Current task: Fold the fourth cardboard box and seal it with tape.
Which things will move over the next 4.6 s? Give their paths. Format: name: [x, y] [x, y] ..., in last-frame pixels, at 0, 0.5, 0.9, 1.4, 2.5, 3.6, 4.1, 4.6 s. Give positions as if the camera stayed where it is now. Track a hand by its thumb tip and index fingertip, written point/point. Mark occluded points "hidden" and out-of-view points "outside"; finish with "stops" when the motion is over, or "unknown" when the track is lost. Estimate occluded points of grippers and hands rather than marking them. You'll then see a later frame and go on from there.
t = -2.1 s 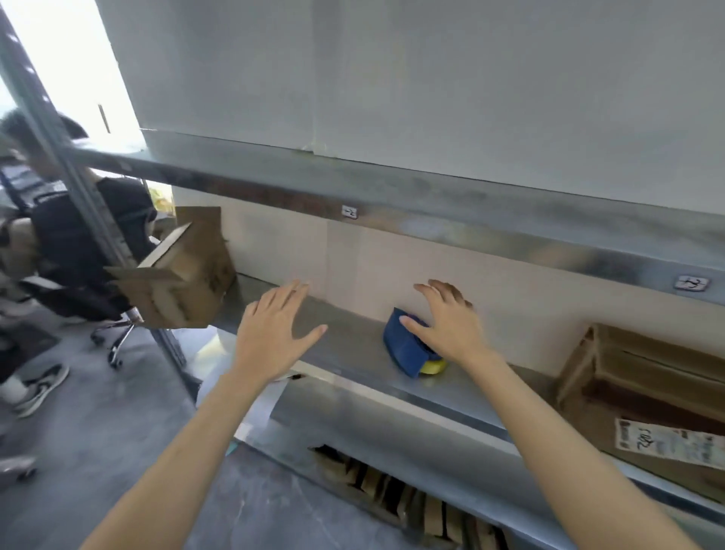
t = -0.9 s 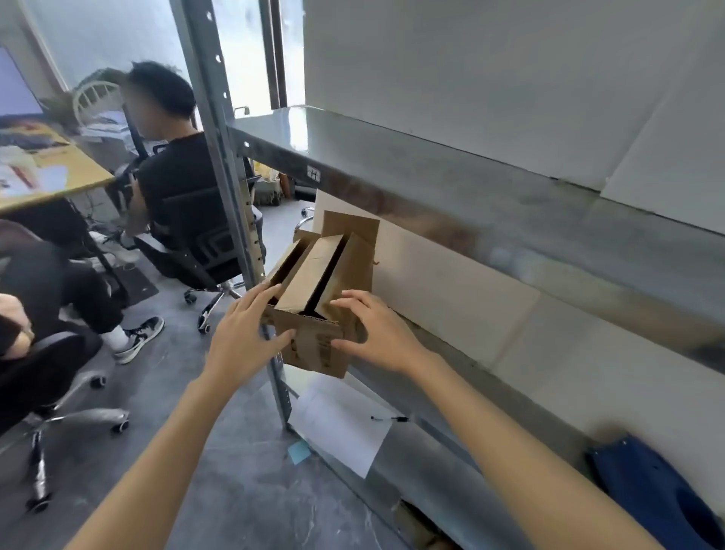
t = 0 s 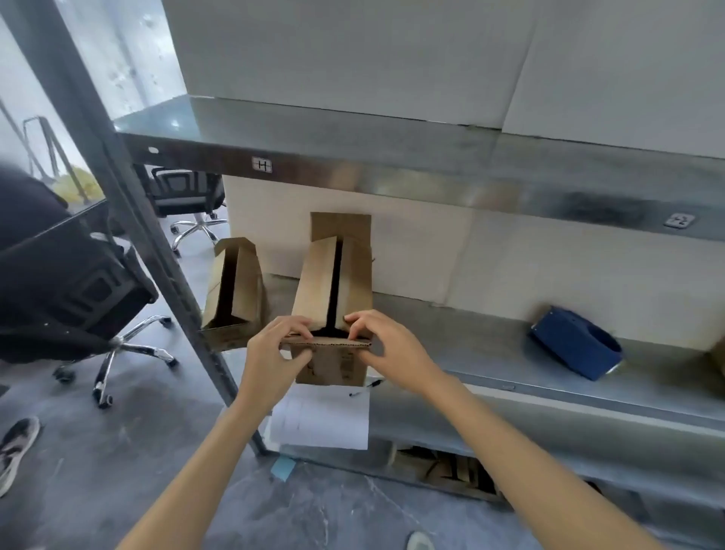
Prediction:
brown cardboard box with black print: [333, 301] [400, 309] [386, 308] [386, 304] [406, 311] [445, 317] [448, 315] [453, 316]
left hand: [307, 351]/[314, 340] [354, 337]/[362, 318] [341, 316]/[318, 283] [353, 307]/[313, 272] [346, 272]/[346, 247] [415, 271]/[402, 248] [416, 274]/[399, 248] [418, 284]/[402, 251]
right hand: [355, 348]/[350, 339] [400, 353]/[398, 340] [365, 335]/[365, 323] [350, 337]/[352, 309] [422, 317]/[436, 280] [479, 320]/[479, 280] [502, 290]/[499, 277] [523, 291]/[520, 297]

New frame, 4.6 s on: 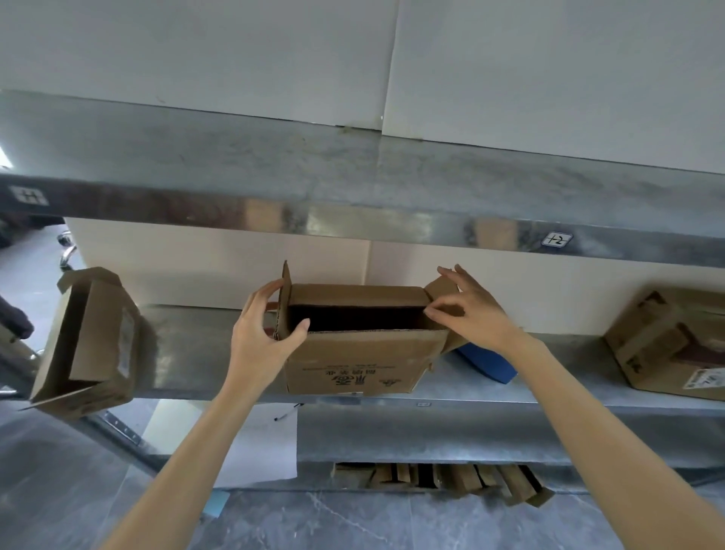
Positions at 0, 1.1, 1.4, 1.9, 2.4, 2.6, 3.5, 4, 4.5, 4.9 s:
brown cardboard box with black print: [362, 338] [355, 330] [354, 330] [351, 330] [356, 329] [364, 331] [376, 336] [382, 334] [408, 329] [418, 328]
blue tape dispenser: [489, 363] [489, 363] [489, 363] [489, 363] [489, 363] [489, 363] [489, 363] [489, 363] [485, 341] [492, 344]
left hand: [306, 318]/[284, 280] [318, 362]/[312, 321] [319, 344]/[303, 306] [307, 322]/[269, 278] [319, 326]/[310, 302] [328, 326]/[321, 305] [370, 321]/[359, 296] [370, 321]/[360, 296] [385, 318]/[372, 295] [387, 319]/[374, 295]
right hand: [425, 311]/[424, 317] [408, 282]/[407, 256] [409, 294]/[398, 279] [404, 319]/[413, 264] [395, 314]/[393, 286] [400, 313]/[401, 299] [394, 323]/[392, 298] [425, 297]/[420, 284] [482, 348]/[490, 322] [480, 353]/[479, 313]

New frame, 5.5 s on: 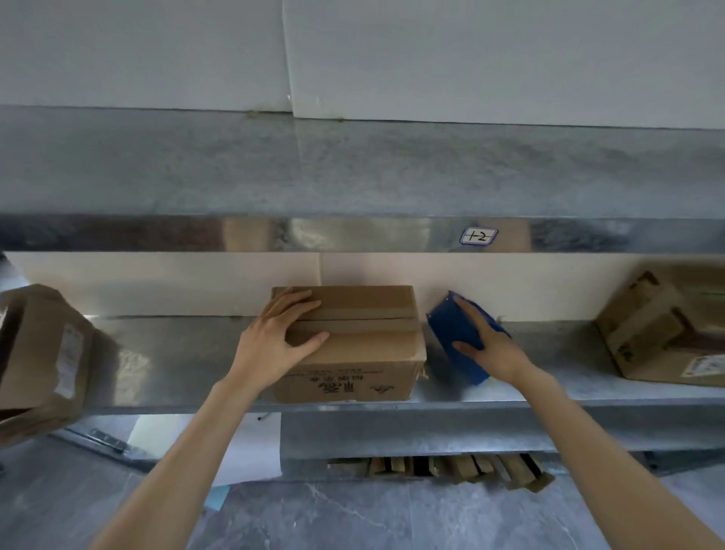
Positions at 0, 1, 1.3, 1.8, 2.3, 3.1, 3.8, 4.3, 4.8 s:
brown cardboard box with black print: [348, 342] [330, 360] [329, 361] [323, 364] [322, 369] [322, 369] [322, 369] [336, 354] [330, 349]
blue tape dispenser: [464, 338] [330, 319] [333, 319] [328, 322] [311, 333] [302, 350] [387, 350] [430, 341] [414, 330]
left hand: [325, 331]/[319, 300] [307, 343]/[298, 292] [310, 337]/[300, 290] [303, 336]/[295, 299] [279, 302]/[283, 276] [274, 316]/[291, 309] [203, 312]/[207, 302] [270, 329]/[245, 303] [271, 329]/[246, 312]
right hand: [455, 341]/[455, 296] [341, 323]/[320, 294] [342, 315]/[324, 290] [330, 319]/[324, 287] [326, 334]/[309, 303] [315, 358]/[296, 322] [387, 354]/[366, 316] [419, 340]/[407, 305] [409, 329]/[396, 298]

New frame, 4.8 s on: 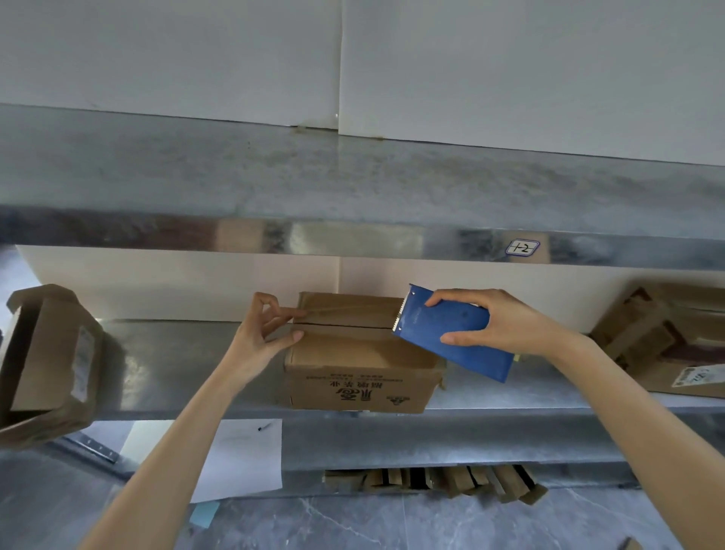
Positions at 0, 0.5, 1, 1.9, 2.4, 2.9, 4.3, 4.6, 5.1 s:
brown cardboard box with black print: [362, 353] [363, 354] [364, 354] [366, 353] [366, 354] [370, 355] [373, 354] [377, 352] [384, 349]
blue tape dispenser: [455, 333] [452, 332] [456, 330] [457, 329] [456, 330] [459, 331] [466, 331] [488, 330] [517, 329]
left hand: [301, 333]/[278, 315] [300, 334]/[273, 318] [297, 336]/[273, 322] [275, 327]/[279, 331] [275, 353]/[291, 330] [332, 352]/[319, 298] [327, 384]/[331, 295] stops
right hand: [441, 334]/[429, 305] [438, 334]/[420, 310] [435, 327]/[418, 309] [433, 329]/[416, 311] [434, 332]/[416, 312] [434, 331]/[417, 312] [451, 336]/[430, 312] [473, 333]/[450, 310] [499, 337]/[475, 312]

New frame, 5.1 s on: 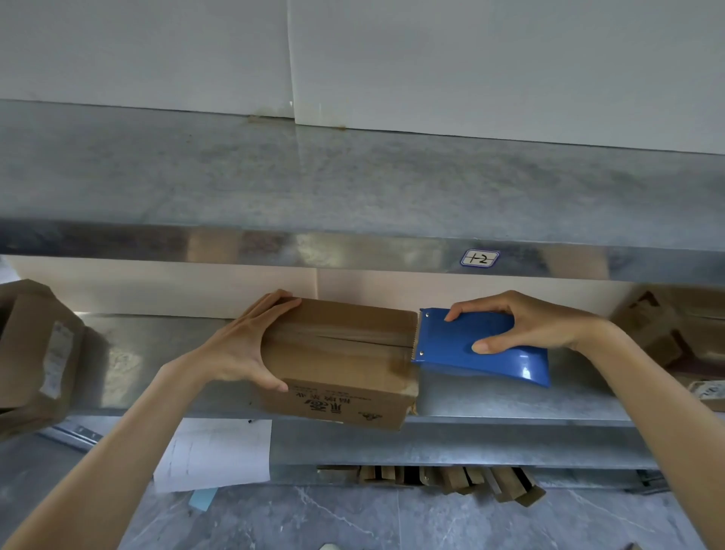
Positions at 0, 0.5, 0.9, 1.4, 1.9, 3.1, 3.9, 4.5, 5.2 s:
brown cardboard box with black print: [338, 362] [342, 360] [341, 360] [336, 363] [332, 367] [303, 361] [301, 355] stops
blue tape dispenser: [483, 345] [518, 353] [492, 357] [474, 354] [459, 364] [433, 356] stops
left hand: [287, 391]/[301, 296] [287, 391]/[301, 295] [288, 392]/[301, 295] [290, 391]/[300, 295] [294, 388]/[299, 295] [276, 388]/[275, 295] [291, 352]/[272, 297] [292, 360]/[301, 313] [276, 329]/[265, 289]
right hand: [469, 349]/[445, 321] [507, 356]/[482, 329] [471, 358]/[452, 336] [443, 355]/[427, 336] [427, 364]/[419, 337] [407, 369]/[414, 322] [350, 317]/[353, 288] [330, 349]/[318, 318] [358, 315]/[368, 282]

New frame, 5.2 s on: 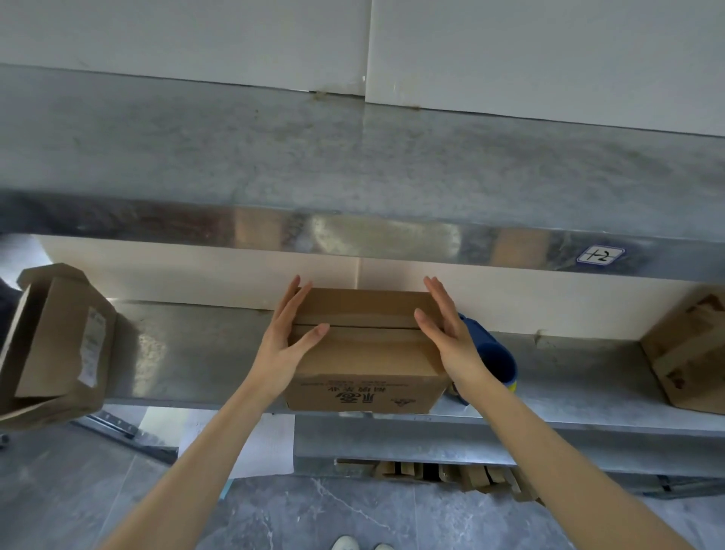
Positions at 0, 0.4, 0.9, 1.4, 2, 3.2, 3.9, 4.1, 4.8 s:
brown cardboard box with black print: [366, 349] [364, 350] [364, 350] [365, 350] [365, 351] [377, 351] [383, 362] [389, 364] [391, 365]
left hand: [328, 324]/[314, 281] [346, 348]/[338, 295] [346, 374]/[356, 315] [335, 327]/[328, 291] [347, 358]/[350, 306] [352, 363]/[318, 323] [358, 364]/[317, 341] [373, 365]/[326, 337] [381, 378]/[324, 339]
right hand: [414, 312]/[421, 277] [394, 330]/[392, 287] [385, 361]/[364, 322] [407, 314]/[409, 276] [394, 335]/[378, 301] [420, 320]/[407, 297] [428, 362]/[419, 326] [428, 363]/[418, 315] [470, 368]/[465, 329]

